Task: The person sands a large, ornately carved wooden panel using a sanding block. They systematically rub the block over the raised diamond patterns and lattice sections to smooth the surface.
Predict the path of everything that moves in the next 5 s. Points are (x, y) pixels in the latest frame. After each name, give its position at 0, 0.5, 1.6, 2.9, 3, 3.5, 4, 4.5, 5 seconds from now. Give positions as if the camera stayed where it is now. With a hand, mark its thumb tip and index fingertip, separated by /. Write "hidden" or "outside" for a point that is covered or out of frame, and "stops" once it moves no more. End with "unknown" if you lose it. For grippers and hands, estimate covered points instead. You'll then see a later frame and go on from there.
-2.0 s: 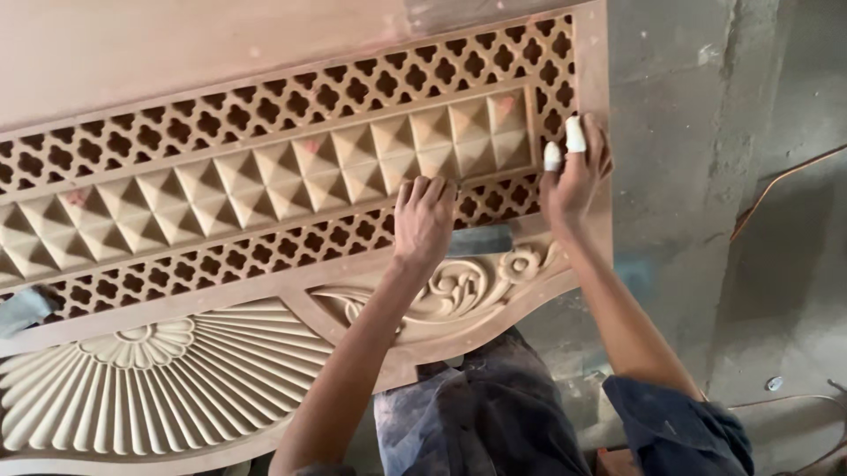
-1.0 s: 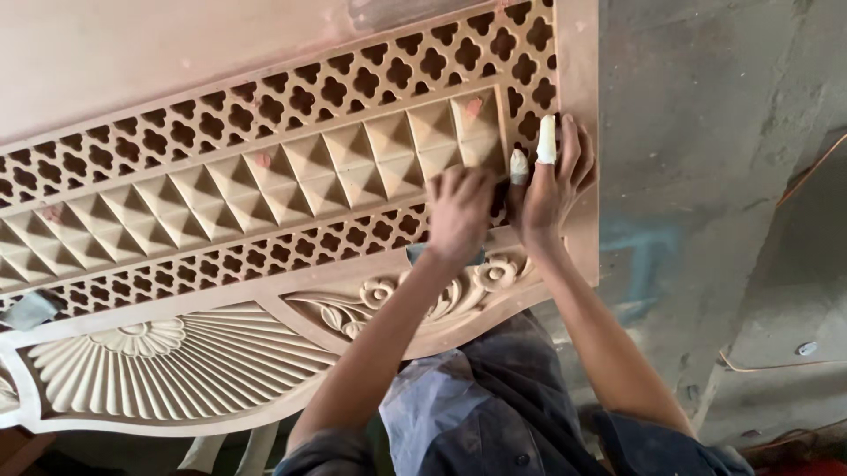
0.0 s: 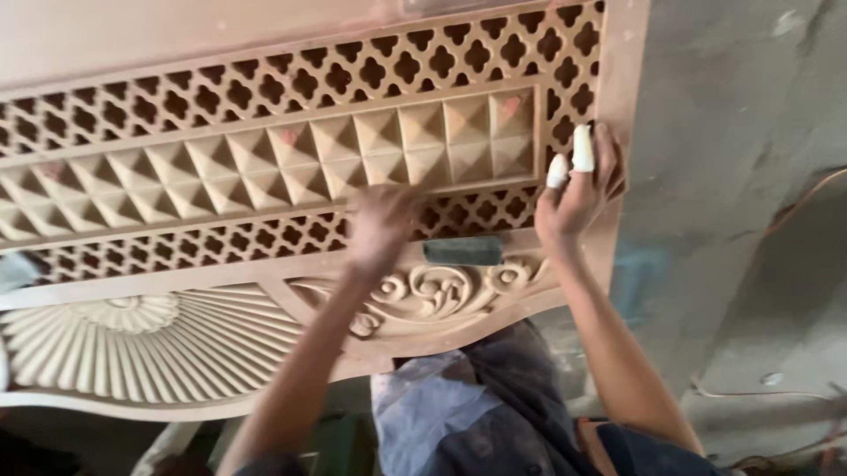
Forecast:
small folded sandpaper piece: (414, 199) (367, 203) hidden hidden hidden hidden hidden hidden hidden
left hand: (414, 204)/(431, 187) (367, 211)/(392, 192) (371, 206)/(387, 187) (372, 205)/(392, 189) (374, 205)/(387, 191) (332, 211)/(353, 194) (323, 211)/(341, 189) (320, 207)/(333, 185) (321, 209)/(332, 178)
right hand: (562, 157)/(581, 132) (568, 157)/(592, 127) (573, 150)/(597, 121) (570, 157)/(596, 127) (569, 157)/(595, 128) (572, 157)/(597, 127) (580, 146)/(601, 115) (375, 191)/(364, 168) (382, 194)/(369, 166)

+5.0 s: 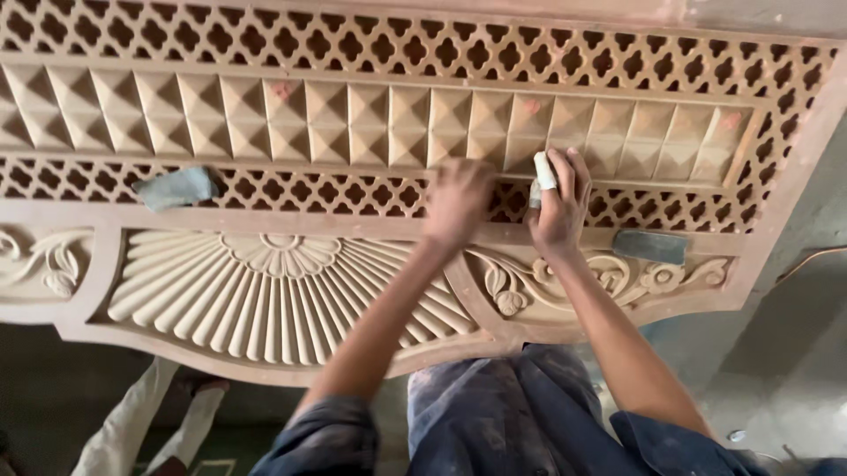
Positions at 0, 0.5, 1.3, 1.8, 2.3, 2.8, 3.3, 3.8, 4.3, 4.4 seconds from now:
small folded sandpaper piece: hidden hidden hidden hidden (498, 163) (476, 163) hidden hidden hidden hidden
grey-blue curled sandpaper strip: (176, 189) (176, 189) (176, 189) (176, 189) (176, 189) (176, 189) (178, 182) (197, 185) (180, 192) (180, 192)
left hand: (466, 191)/(487, 163) (449, 188)/(470, 160) (339, 168)/(357, 148) (397, 161)/(407, 152) (497, 161)/(499, 145) (471, 164)/(470, 152) (226, 172)/(217, 164) (257, 188)/(247, 165) (146, 157)/(110, 135) (149, 159)/(119, 134)
right hand: (542, 185)/(544, 156) (543, 187)/(544, 154) (546, 186)/(548, 151) (545, 172)/(558, 140) (555, 148)/(548, 124) (483, 162)/(479, 127) (483, 155)/(470, 137) (376, 163)/(364, 137) (291, 155)/(273, 141) (292, 159)/(268, 140)

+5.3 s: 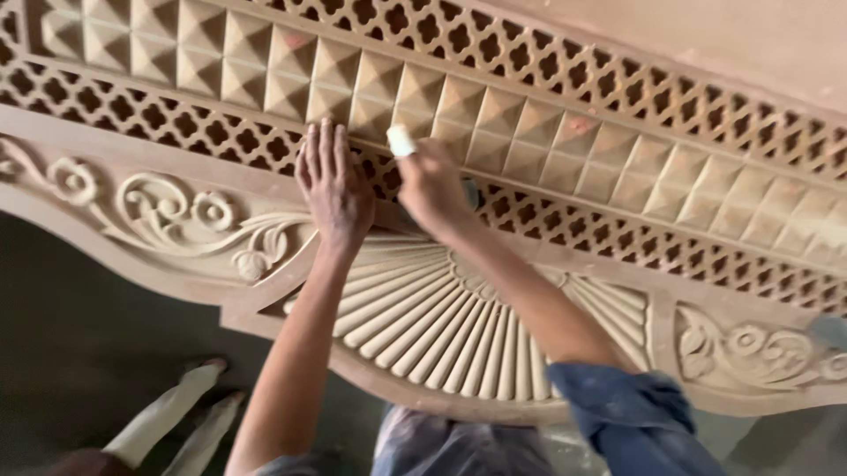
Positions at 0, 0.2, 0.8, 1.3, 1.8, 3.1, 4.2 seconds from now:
small folded sandpaper piece: hidden hidden (444, 155) (318, 99) hidden hidden hidden
left hand: (351, 161)/(337, 127) (354, 162)/(340, 123) (277, 136)/(259, 99) (251, 129)/(221, 96) (253, 136)/(221, 101) (222, 143)/(188, 110) (261, 148)/(208, 115)
right hand: (421, 168)/(411, 159) (463, 181)/(454, 152) (449, 173)/(440, 138) (327, 107)/(321, 70) (403, 165)/(393, 144) (240, 119)/(229, 116) (167, 94)/(141, 71)

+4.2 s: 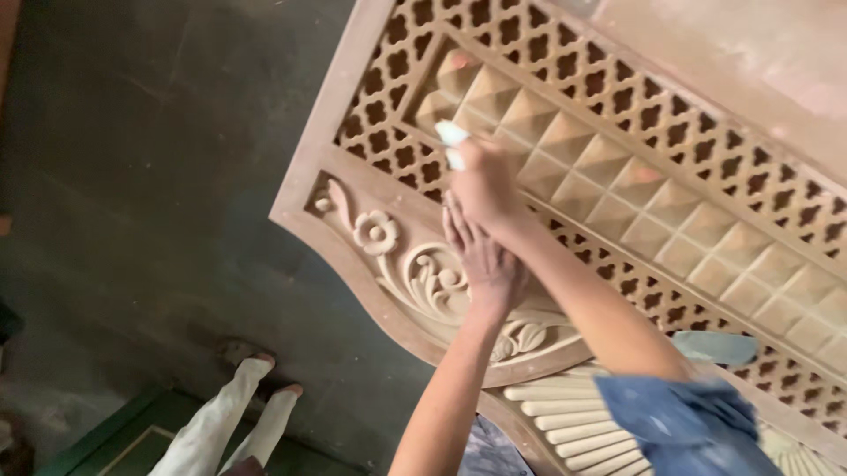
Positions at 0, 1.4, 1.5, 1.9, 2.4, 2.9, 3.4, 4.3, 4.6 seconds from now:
small folded sandpaper piece: hidden (481, 138) (469, 139) (470, 141) (453, 123) hidden hidden hidden hidden
left hand: (523, 233)/(487, 192) (512, 217)/(478, 179) (519, 217)/(484, 177) (530, 216)/(488, 178) (532, 216)/(497, 177) (530, 220)/(495, 179) (512, 211)/(481, 175) (504, 213)/(471, 178) (500, 212)/(469, 177)
right hand: (459, 165)/(448, 141) (493, 162)/(482, 146) (488, 162)/(475, 145) (492, 157)/(480, 142) (476, 145)/(461, 129) (479, 147)/(462, 132) (524, 168)/(507, 156) (571, 212)/(551, 195) (510, 172)/(494, 159)

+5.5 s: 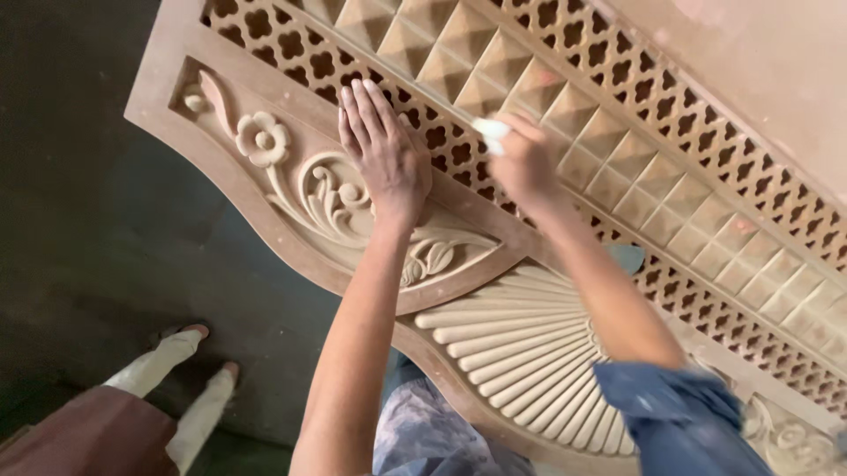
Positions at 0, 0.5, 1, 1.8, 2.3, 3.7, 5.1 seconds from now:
left hand: (398, 126)/(363, 82) (394, 127)/(358, 87) (393, 126)/(358, 84) (561, 238)/(555, 202) (558, 226)/(557, 191) (569, 237)/(552, 205) (696, 271)/(697, 266)
right hand: (494, 141)/(481, 121) (533, 181)/(520, 157) (602, 231)/(592, 209) (590, 219)/(580, 205) (594, 221)/(585, 206) (601, 235)/(593, 226) (727, 341)/(741, 330)

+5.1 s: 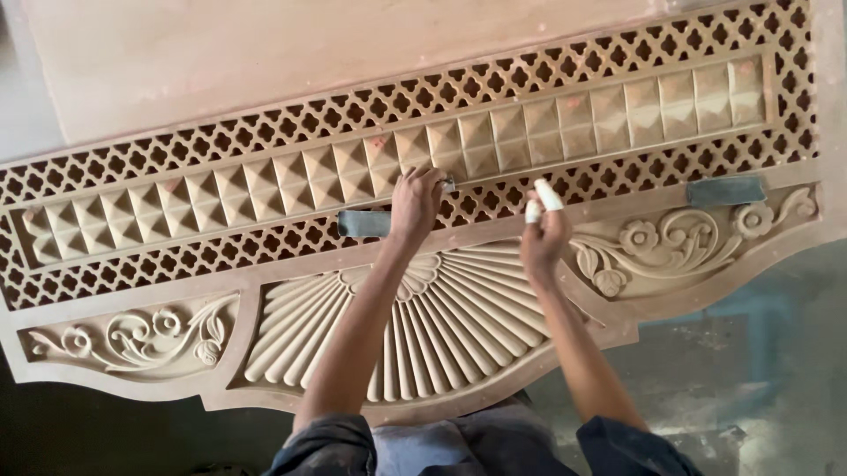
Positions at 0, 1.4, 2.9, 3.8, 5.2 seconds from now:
small folded sandpaper piece: (445, 185) (483, 179) (666, 138) (701, 123) (437, 263)
left hand: (441, 183)/(439, 179) (485, 184)/(501, 176) (645, 150)/(667, 137) (694, 135)/(704, 130) (439, 260)/(437, 262)
right hand: (534, 205)/(536, 188) (558, 196)/(587, 165) (629, 221)/(668, 193) (618, 221)/(663, 195) (626, 267)/(649, 249)

